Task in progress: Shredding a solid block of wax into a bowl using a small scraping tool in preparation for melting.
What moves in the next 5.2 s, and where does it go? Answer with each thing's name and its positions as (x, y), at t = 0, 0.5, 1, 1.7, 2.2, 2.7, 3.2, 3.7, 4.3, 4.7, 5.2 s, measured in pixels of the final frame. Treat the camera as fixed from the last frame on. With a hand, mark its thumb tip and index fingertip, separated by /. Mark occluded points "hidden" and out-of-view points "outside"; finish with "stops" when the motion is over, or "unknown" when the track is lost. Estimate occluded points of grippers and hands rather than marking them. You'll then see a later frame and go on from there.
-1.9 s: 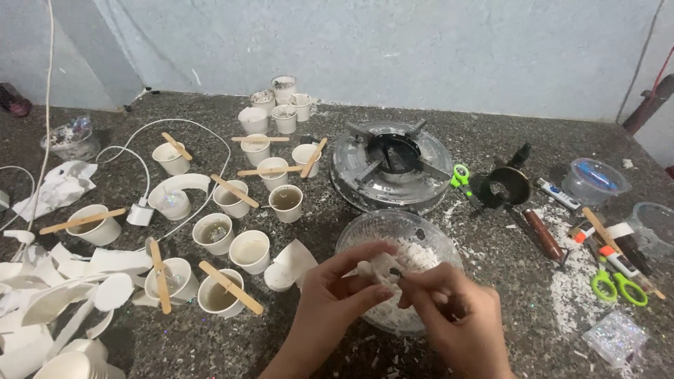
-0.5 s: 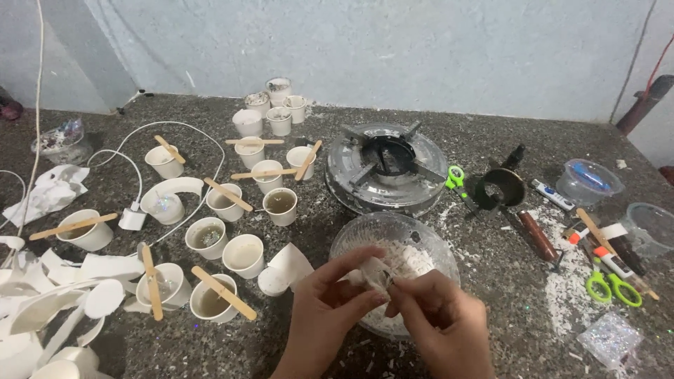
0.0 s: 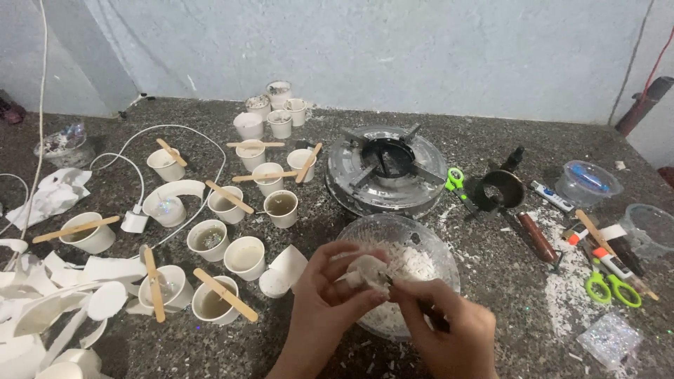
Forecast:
white wax chunk: (368, 273) (371, 267) (374, 270) (373, 272) (371, 260) (363, 250) (371, 264) (379, 277) (380, 280) stops
small dark metal scraping tool: (419, 303) (400, 297) (402, 296) (404, 295) (431, 269) (433, 272) (415, 278) (405, 304) (405, 306) (402, 296) (403, 299)
left hand: (384, 292)/(362, 250) (381, 292)/(373, 241) (384, 294)/(378, 243) (387, 299)/(382, 252) (376, 284)/(366, 232) (354, 259)/(358, 231) (375, 280)/(374, 241) (383, 300)/(381, 250) (384, 304)/(383, 249) (387, 308)/(386, 257) (385, 309)/(382, 260)
right hand: (396, 294)/(399, 289) (392, 300)/(389, 297) (393, 300)/(391, 299) (393, 297)/(392, 294) (422, 270)/(407, 254) (416, 271)/(411, 251) (415, 289)/(402, 277) (395, 310)/(390, 300) (398, 312)/(397, 307) (397, 306)/(399, 300) (398, 312)/(395, 301)

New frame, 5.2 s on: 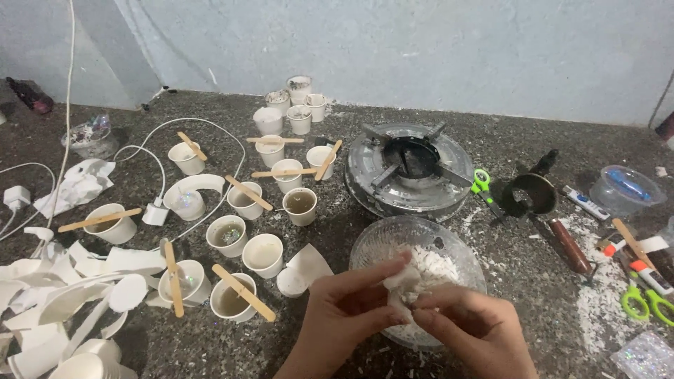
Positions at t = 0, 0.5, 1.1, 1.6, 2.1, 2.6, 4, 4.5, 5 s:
small dark metal scraping tool: (423, 305) hidden hidden hidden (426, 306) hidden hidden (423, 325) (422, 310)
right hand: (418, 319)/(415, 307) (417, 321)/(414, 309) (419, 320)/(414, 313) (422, 316)/(420, 314) (415, 311)/(413, 302) (418, 319)/(413, 314) (417, 321)/(409, 321) (422, 325)/(415, 326) (415, 318)/(411, 314)

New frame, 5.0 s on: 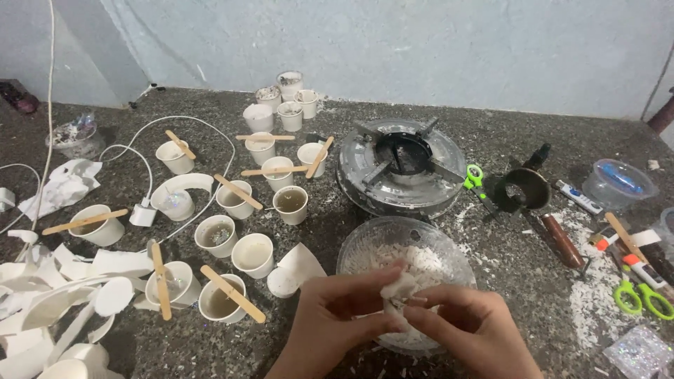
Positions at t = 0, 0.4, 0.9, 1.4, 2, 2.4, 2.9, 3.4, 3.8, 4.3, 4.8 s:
white wax chunk: (397, 293) (397, 297) (397, 295) (384, 284) (376, 265) (378, 265) (379, 265) (383, 273) (394, 279) stops
small dark metal scraping tool: (416, 307) hidden hidden hidden hidden (425, 296) (415, 301) (421, 300) (418, 299) (418, 301) (425, 291)
left hand: (401, 327)/(398, 274) (400, 329)/(396, 275) (401, 328)/(397, 276) (391, 306)/(387, 257) (383, 286)/(378, 238) (378, 281)/(381, 243) (376, 279)/(374, 230) (384, 290)/(388, 246) (390, 298)/(392, 253) (389, 299)/(386, 246) (390, 298)/(392, 253)
right hand: (408, 316)/(405, 312) (413, 324)/(408, 326) (414, 321)/(409, 326) (422, 313)/(421, 319) (430, 279)/(418, 250) (415, 300)/(400, 277) (403, 309)/(401, 283) (415, 304)/(410, 291) (409, 302)/(412, 296) (411, 307)/(414, 296) (418, 295)/(420, 285)

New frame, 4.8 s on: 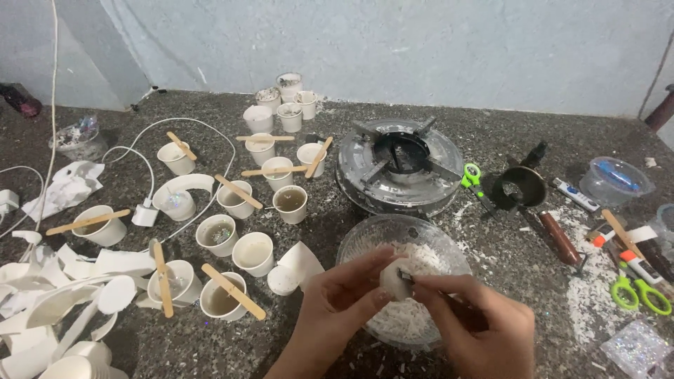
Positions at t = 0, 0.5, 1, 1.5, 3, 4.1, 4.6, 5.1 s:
small dark metal scraping tool: (423, 287) (414, 299) (413, 300) (455, 266) (422, 283) stops
left hand: (389, 294)/(391, 251) (398, 304)/(395, 261) (394, 301)/(391, 263) (397, 310)/(391, 268) (390, 296)/(382, 271) (392, 300)/(389, 271) stops
right hand: (416, 291)/(419, 281) (405, 302)/(409, 296) (402, 303)/(405, 303) (451, 277)/(440, 266) (416, 289)/(414, 281) (421, 288)/(414, 276) (424, 287)/(418, 279) (417, 291)/(414, 278)

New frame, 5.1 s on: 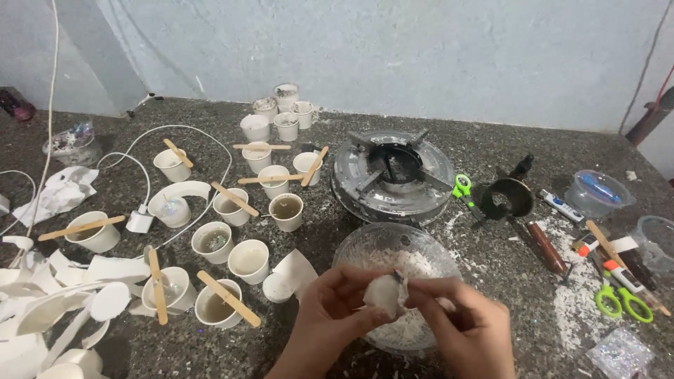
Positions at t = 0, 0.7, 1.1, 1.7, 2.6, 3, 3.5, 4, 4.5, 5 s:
small dark metal scraping tool: (419, 288) (409, 302) (411, 299) (419, 287) (402, 302) (403, 297) (405, 295) (405, 299) (411, 291) (402, 301)
left hand: (389, 312)/(384, 279) (386, 305)/(373, 286) (388, 310)/(373, 286) (392, 317)/(383, 286) (390, 315)/(373, 287) (388, 310)/(369, 289) (389, 308)/(370, 287) (389, 311)/(364, 289) (392, 315)/(369, 290) (389, 312)/(369, 284)
right hand: (411, 298)/(408, 286) (406, 306)/(401, 296) (410, 302)/(404, 294) (417, 295)/(409, 285) (403, 313)/(397, 301) (397, 305)/(395, 298) (402, 303)/(398, 294) (406, 307)/(400, 296) (409, 297)/(405, 287) (405, 308)/(397, 301)

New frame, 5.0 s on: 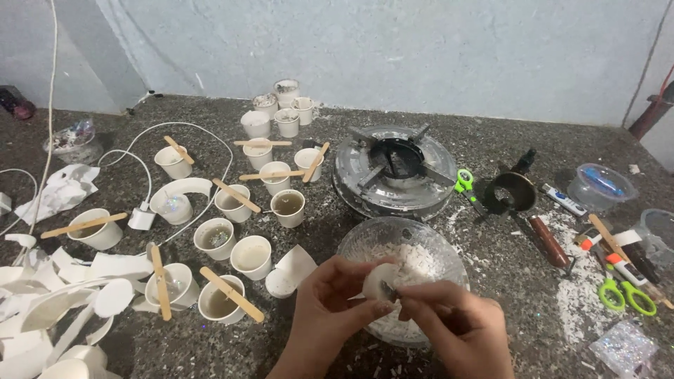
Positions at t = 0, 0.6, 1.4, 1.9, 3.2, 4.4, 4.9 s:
white wax chunk: (379, 283) (385, 289) (380, 287) (384, 289) (384, 289) (396, 269) (399, 274)
small dark metal scraping tool: (404, 297) (414, 290) (405, 299) (412, 294) (412, 291) (439, 291) (439, 300)
left hand: (391, 308)/(372, 280) (395, 313)/(380, 285) (391, 307)/(371, 283) (393, 309)/(381, 281) (393, 308)/(378, 283) (407, 293)/(395, 246) (413, 300)/(408, 255)
right hand: (408, 304)/(399, 296) (409, 295)/(407, 286) (407, 307)/(400, 295) (409, 299)/(406, 288) (410, 298)/(409, 287) (429, 293)/(429, 284) (423, 300)/(429, 289)

